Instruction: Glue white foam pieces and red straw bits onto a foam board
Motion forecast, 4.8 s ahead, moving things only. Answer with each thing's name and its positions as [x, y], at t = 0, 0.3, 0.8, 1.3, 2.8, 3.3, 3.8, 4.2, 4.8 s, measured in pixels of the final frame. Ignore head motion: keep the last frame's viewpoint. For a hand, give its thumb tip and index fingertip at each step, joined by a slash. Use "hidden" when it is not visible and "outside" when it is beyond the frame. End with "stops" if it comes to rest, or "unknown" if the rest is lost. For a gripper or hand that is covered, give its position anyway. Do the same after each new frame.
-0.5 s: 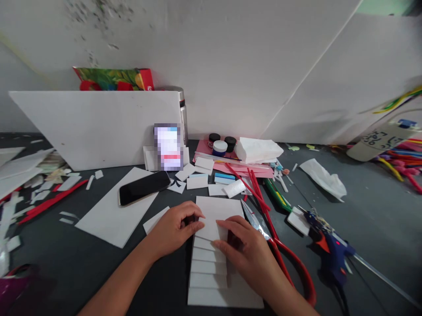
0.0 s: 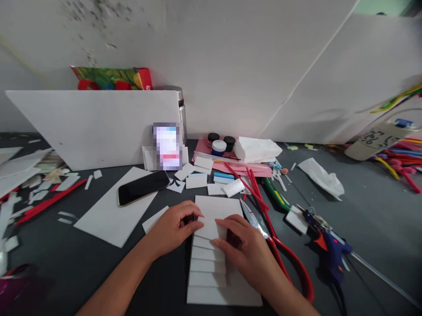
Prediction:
white foam board with stepped foam pieces: [221, 252] [221, 252] [221, 252] [221, 252] [222, 252] [224, 249] [216, 247] [211, 255] [210, 263]
left hand: [203, 223]/[205, 221] [204, 222]/[205, 220] [202, 222]/[205, 220] [201, 218]/[206, 217] [181, 236]/[181, 232] [183, 230]/[187, 224] [197, 230]/[192, 213] [189, 235]/[196, 213] [195, 224]/[201, 215]
right hand: [217, 240]/[213, 225] [217, 239]/[213, 224] [217, 241]/[214, 221] [220, 243]/[220, 213] [258, 234]/[251, 218] [256, 240]/[247, 238] [248, 250]/[245, 255] [259, 214]/[254, 200] [246, 228]/[236, 229]

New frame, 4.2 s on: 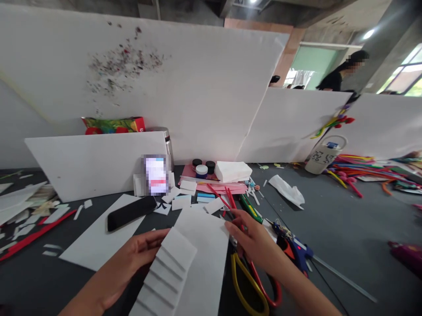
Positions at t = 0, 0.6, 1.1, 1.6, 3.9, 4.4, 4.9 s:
white foam board with stepped foam pieces: [188, 263] [187, 272] [186, 271] [186, 266] hidden hidden [192, 262]
crumpled white tissue: [288, 191] [288, 191] [288, 191] [288, 191] [288, 191] [335, 204] [325, 207]
translucent hot glue stick: hidden hidden hidden hidden [280, 176] [381, 214] [418, 220]
left hand: [169, 245]/[177, 229] [175, 238]/[182, 231] [169, 233]/[179, 232] [170, 239]/[179, 234] unknown
right hand: [226, 223]/[226, 213] [216, 236]/[212, 241] [213, 225]/[208, 229] [207, 242]/[203, 231] [305, 191]/[307, 188] [356, 221]/[366, 224] [241, 268]/[244, 253]

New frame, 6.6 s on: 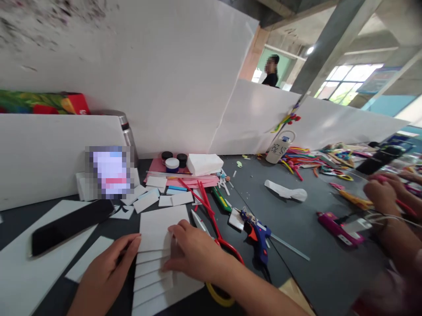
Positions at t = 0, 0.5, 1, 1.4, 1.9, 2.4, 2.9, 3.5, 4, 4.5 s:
white foam board with stepped foam pieces: [165, 256] [165, 256] [163, 263] [163, 265] [164, 260] [165, 257] [164, 259] [164, 263] [162, 263] [163, 260]
left hand: [142, 241]/[142, 238] [137, 234]/[140, 247] [142, 241]/[143, 236] [145, 241]/[143, 243] [145, 241]/[144, 242] [145, 239]/[145, 241] [144, 239]/[146, 239] [144, 239]/[145, 238] [140, 238]/[142, 237] [126, 233]/[131, 231]
right hand: [164, 276]/[171, 235] [165, 257]/[165, 235] [162, 256]/[162, 241] [163, 257]/[164, 245] [162, 255]/[163, 250] [163, 256]/[163, 249] [163, 257]/[163, 249] [163, 259]/[163, 248] [162, 255]/[162, 245] [164, 246]/[163, 234]

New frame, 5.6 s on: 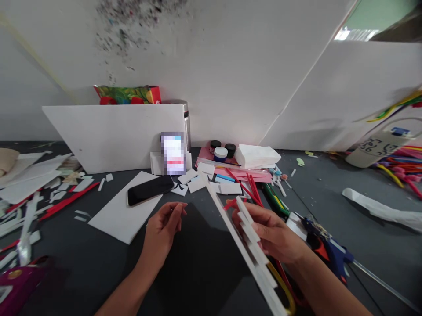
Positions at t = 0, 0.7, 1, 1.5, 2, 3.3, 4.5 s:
white foam board with stepped foam pieces: [245, 245] [213, 252] stops
left hand: [182, 205]/[185, 206] [195, 220]/[194, 224] [196, 219]/[194, 224] [198, 221]/[195, 227] stops
right hand: [250, 226]/[231, 207] [210, 245]/[208, 233] [209, 245]/[208, 234] [211, 247]/[208, 236] [211, 248]/[208, 237] [213, 252]/[210, 238] [212, 251]/[206, 232]

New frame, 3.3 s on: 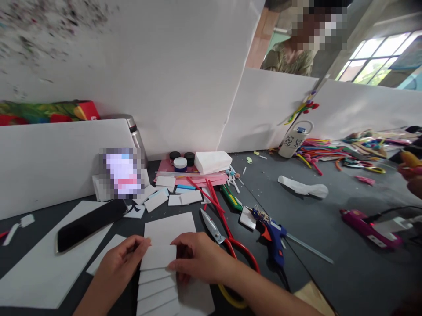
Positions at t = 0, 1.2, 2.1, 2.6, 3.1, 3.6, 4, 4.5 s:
white foam board with stepped foam pieces: [173, 268] [172, 268] [171, 264] [171, 267] [171, 257] [171, 275] [169, 271] [170, 271]
small white foam rectangle: [105, 254] [105, 254] [105, 254] [105, 254] [105, 254] [105, 254] [112, 248] [124, 243]
left hand: [151, 242]/[150, 250] [154, 243]/[151, 252] [151, 241]/[149, 250] [149, 237]/[149, 249] [126, 231]/[131, 237] [92, 229]/[93, 226] [116, 248]/[110, 237] [124, 245]/[125, 228]
right hand: [168, 272]/[167, 257] [166, 271]/[163, 251] [166, 264]/[160, 243] [167, 262]/[160, 243] [171, 241]/[173, 227] [167, 267]/[162, 249] [167, 270]/[161, 249] [168, 270]/[162, 248]

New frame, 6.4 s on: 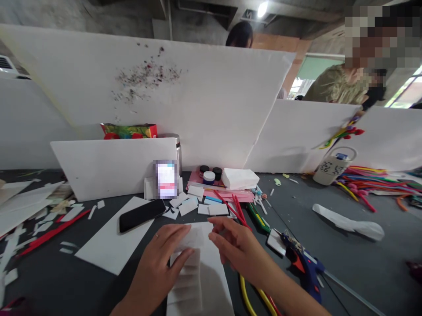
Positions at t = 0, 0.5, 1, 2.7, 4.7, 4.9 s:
white foam board with stepped foam pieces: [199, 272] [199, 272] [199, 272] [197, 274] [184, 267] [192, 255]
small white foam rectangle: [193, 236] [205, 259] [215, 274] hidden hidden hidden
left hand: [187, 249]/[190, 227] [200, 271]/[210, 242] [162, 247]/[163, 232] [196, 282]/[187, 231] [195, 229]/[207, 234] [197, 230]/[210, 224]
right hand: [211, 235]/[206, 223] [202, 263]/[201, 249] [222, 263]/[217, 269] [242, 240]/[234, 233] unknown

